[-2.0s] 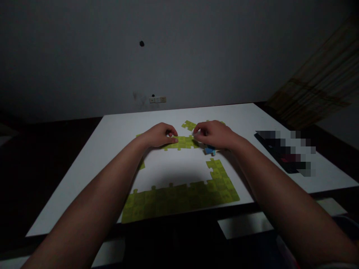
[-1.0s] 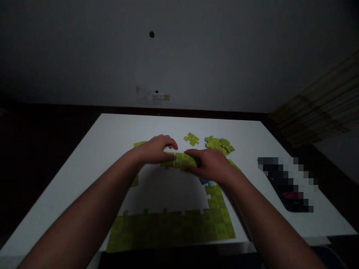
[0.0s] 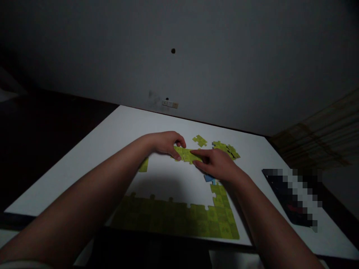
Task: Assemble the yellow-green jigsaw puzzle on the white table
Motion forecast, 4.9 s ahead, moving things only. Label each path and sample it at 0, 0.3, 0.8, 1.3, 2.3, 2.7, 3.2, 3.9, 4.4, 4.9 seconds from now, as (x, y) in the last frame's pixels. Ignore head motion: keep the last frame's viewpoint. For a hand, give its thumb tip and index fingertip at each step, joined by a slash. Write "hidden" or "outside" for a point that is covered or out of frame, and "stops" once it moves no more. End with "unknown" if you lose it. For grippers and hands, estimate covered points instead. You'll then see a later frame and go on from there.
yellow-green jigsaw piece: (194, 157) (193, 157) (198, 156) (198, 158) (203, 160) (200, 162) (196, 161) (202, 173) stops
yellow-green jigsaw piece with blue picture side: (210, 179) (210, 179) (210, 179) (210, 179) (210, 179) (210, 179) (210, 179) (210, 179) (203, 165) (200, 157)
left hand: (179, 161)/(184, 149) (179, 162)/(184, 149) (183, 158)/(184, 149) (181, 153)/(184, 150) (184, 159)/(186, 151) stops
right hand: (196, 162)/(191, 152) (194, 163)/(191, 154) (199, 159)/(196, 147) (199, 162)/(199, 153) (206, 156)/(195, 150) (201, 155)/(193, 154) (196, 167)/(195, 155) (199, 165)/(197, 162) (207, 139)/(203, 150) (205, 157)/(202, 147)

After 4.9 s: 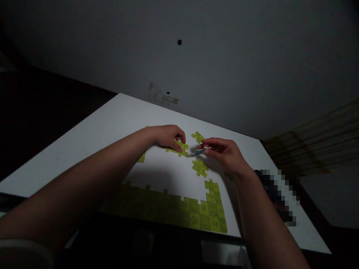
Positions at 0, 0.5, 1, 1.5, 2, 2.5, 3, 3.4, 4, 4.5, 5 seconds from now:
yellow-green jigsaw piece with blue picture side: (198, 152) (196, 156) (194, 154) (193, 151) (191, 148) (192, 148) (190, 166) stops
yellow-green jigsaw piece: (197, 137) (197, 137) (197, 137) (197, 137) (197, 137) (197, 137) (197, 137) (196, 136) (194, 143) stops
right hand: (202, 153)/(200, 143) (204, 155)/(200, 148) (193, 161)/(193, 149) (192, 157)/(191, 146) (191, 155)/(192, 144) (192, 154)/(192, 140) (196, 146)/(196, 147) (198, 141)/(199, 137) (197, 143)/(198, 136) (195, 145)/(194, 137) (199, 142)/(199, 132)

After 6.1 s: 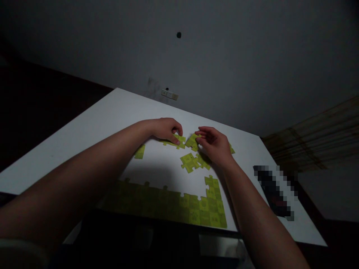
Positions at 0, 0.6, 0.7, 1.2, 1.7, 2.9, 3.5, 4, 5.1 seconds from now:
yellow-green jigsaw piece: (192, 142) (202, 132) hidden hidden hidden hidden hidden hidden (196, 139)
yellow-green jigsaw piece: hidden (190, 127) (166, 119) (130, 132) (130, 133) (150, 140) (152, 137) (155, 143) (126, 136)
left hand: (178, 145)/(180, 137) (187, 132)/(189, 125) (168, 124)/(167, 118) (131, 139)/(137, 131) (132, 139)/(140, 131) (156, 137)/(156, 134) (155, 131)/(156, 129) (158, 137)/(161, 134) (119, 155)/(135, 136)
right hand: (194, 138)/(197, 129) (201, 134)/(203, 129) (201, 136)/(202, 132) (192, 144)/(191, 144) (193, 144)/(193, 144) (191, 145)/(190, 144) (191, 146)/(189, 145) (188, 147)/(184, 140) (199, 142)/(200, 141)

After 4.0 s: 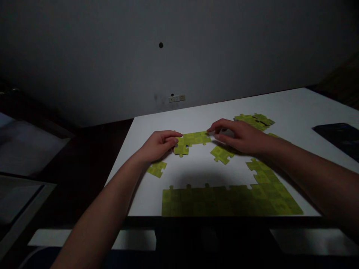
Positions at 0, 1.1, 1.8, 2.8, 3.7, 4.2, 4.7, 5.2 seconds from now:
yellow-green jigsaw piece: (235, 151) (235, 151) (235, 151) (235, 151) (235, 151) (235, 151) (235, 151) (237, 143)
yellow-green jigsaw piece: hidden (221, 127) (219, 128) (215, 127) (214, 128) (214, 128) (215, 127) (216, 126)
yellow-green jigsaw piece: (181, 147) (155, 152) (156, 151) (157, 147) (159, 148) (159, 147) (157, 147) (154, 147)
yellow-green jigsaw piece: (156, 169) (157, 169) (164, 162) (164, 162) (164, 162) (164, 162) (164, 162) hidden
left hand: (181, 142)/(183, 137) (157, 168)/(163, 148) (162, 169)/(169, 151) (157, 152)/(162, 141) (156, 151)/(163, 142) (160, 148)/(162, 142) (183, 141)/(181, 134) (200, 142)/(200, 133)
right hand: (213, 139)/(207, 134) (224, 129)/(225, 128) (222, 130)/(223, 129) (219, 133)/(215, 129) (223, 131)/(213, 129) (221, 133)/(212, 123) (217, 134)/(211, 125) (239, 154)/(238, 140)

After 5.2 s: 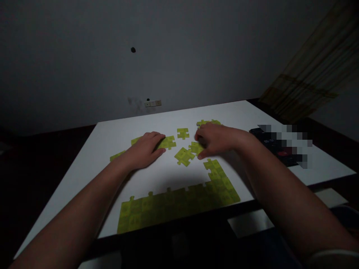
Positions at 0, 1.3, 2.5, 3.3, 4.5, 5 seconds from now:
yellow-green jigsaw piece: (196, 148) (182, 140) (181, 141) (181, 142) (206, 153) (206, 153)
short strip of joined yellow-green pieces: (167, 143) (164, 146) (164, 145) (164, 147) (160, 145) (163, 149)
left hand: (166, 149)/(167, 139) (161, 150)/(165, 142) (161, 150)/(166, 142) (162, 151)/(167, 141) (159, 149)/(161, 139) (154, 139)/(157, 134)
right hand: (199, 157)/(199, 145) (185, 137)/(181, 134) (182, 126)/(181, 135) (183, 132)/(180, 135) (201, 121)/(203, 129) (206, 118)/(202, 114)

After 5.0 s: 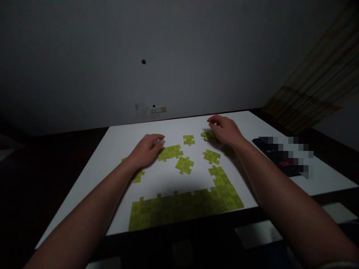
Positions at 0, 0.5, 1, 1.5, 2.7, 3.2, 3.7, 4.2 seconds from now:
yellow-green jigsaw piece: hidden (148, 148) (151, 146) (154, 142) (151, 156) (152, 159) (153, 157) (154, 156)
left hand: (162, 144)/(164, 139) (142, 143)/(146, 137) (152, 152)/(156, 138) (154, 146)/(156, 134) (154, 152)/(156, 150) (156, 155)/(155, 153) (158, 165)/(159, 150) (158, 163)/(158, 152)
right hand: (211, 125)/(207, 122) (210, 137)/(206, 131) (192, 139)/(191, 132) (192, 142)/(191, 140) (192, 145)/(189, 139) (191, 145)/(189, 140) (192, 145)/(189, 140) (192, 144)/(188, 136)

